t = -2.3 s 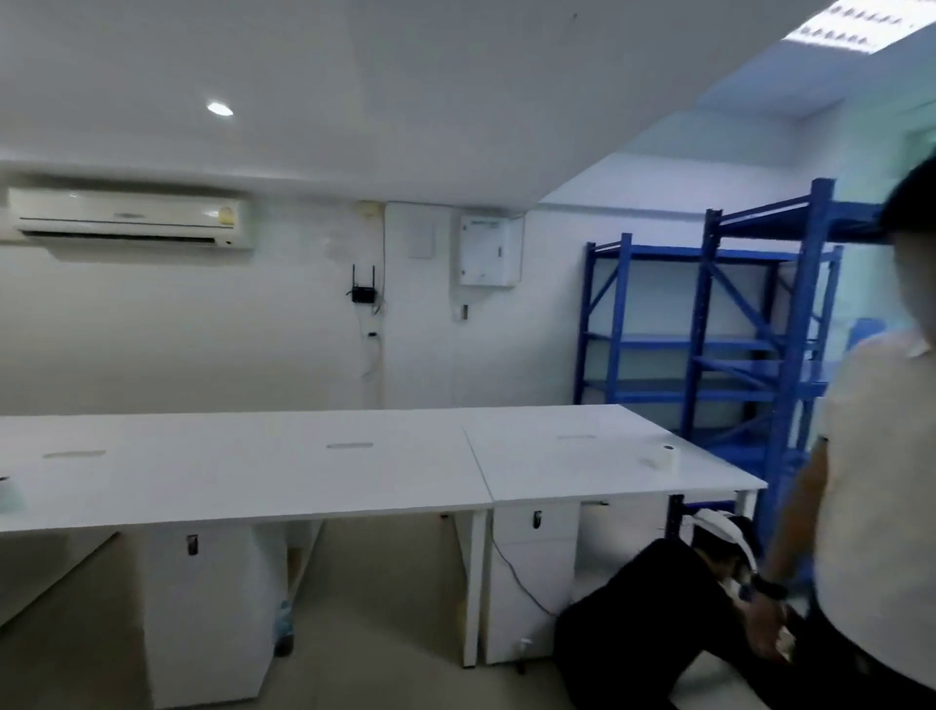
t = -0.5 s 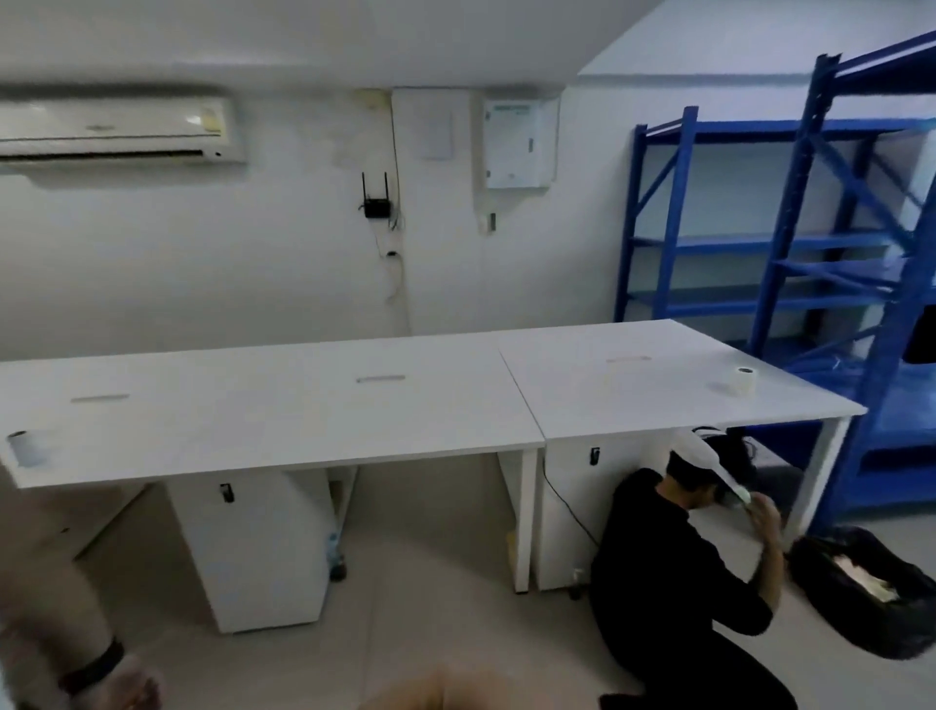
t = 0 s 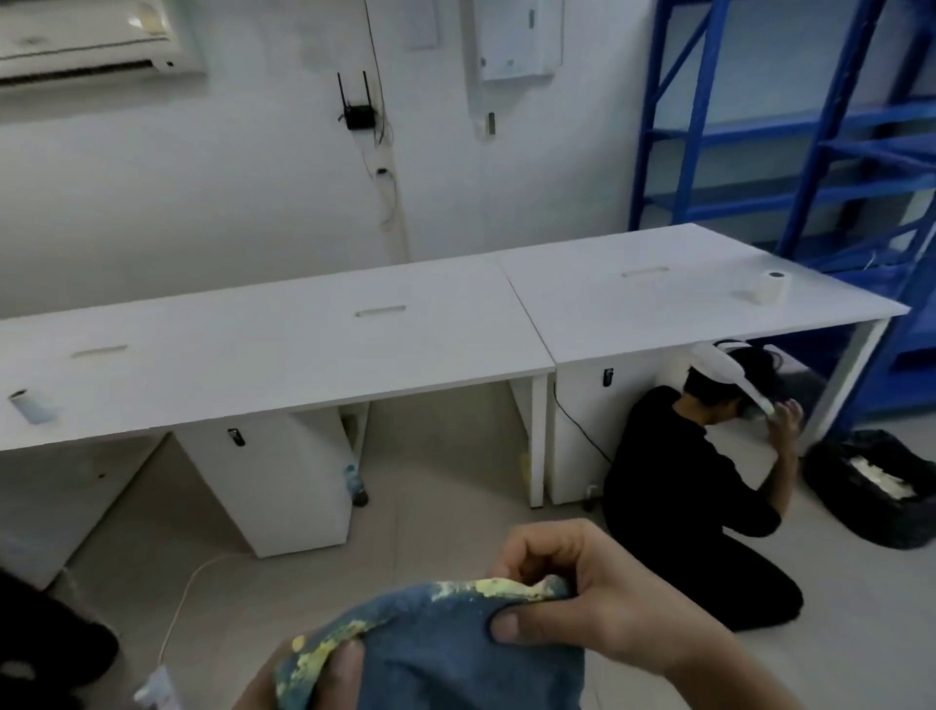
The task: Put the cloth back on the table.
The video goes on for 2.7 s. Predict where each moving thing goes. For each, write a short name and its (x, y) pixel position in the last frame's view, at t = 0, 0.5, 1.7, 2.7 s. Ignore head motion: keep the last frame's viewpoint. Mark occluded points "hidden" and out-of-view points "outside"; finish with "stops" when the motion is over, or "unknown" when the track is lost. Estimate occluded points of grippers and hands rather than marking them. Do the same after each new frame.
blue cloth with yellow marks: hidden (463, 542) (499, 335) (493, 344)

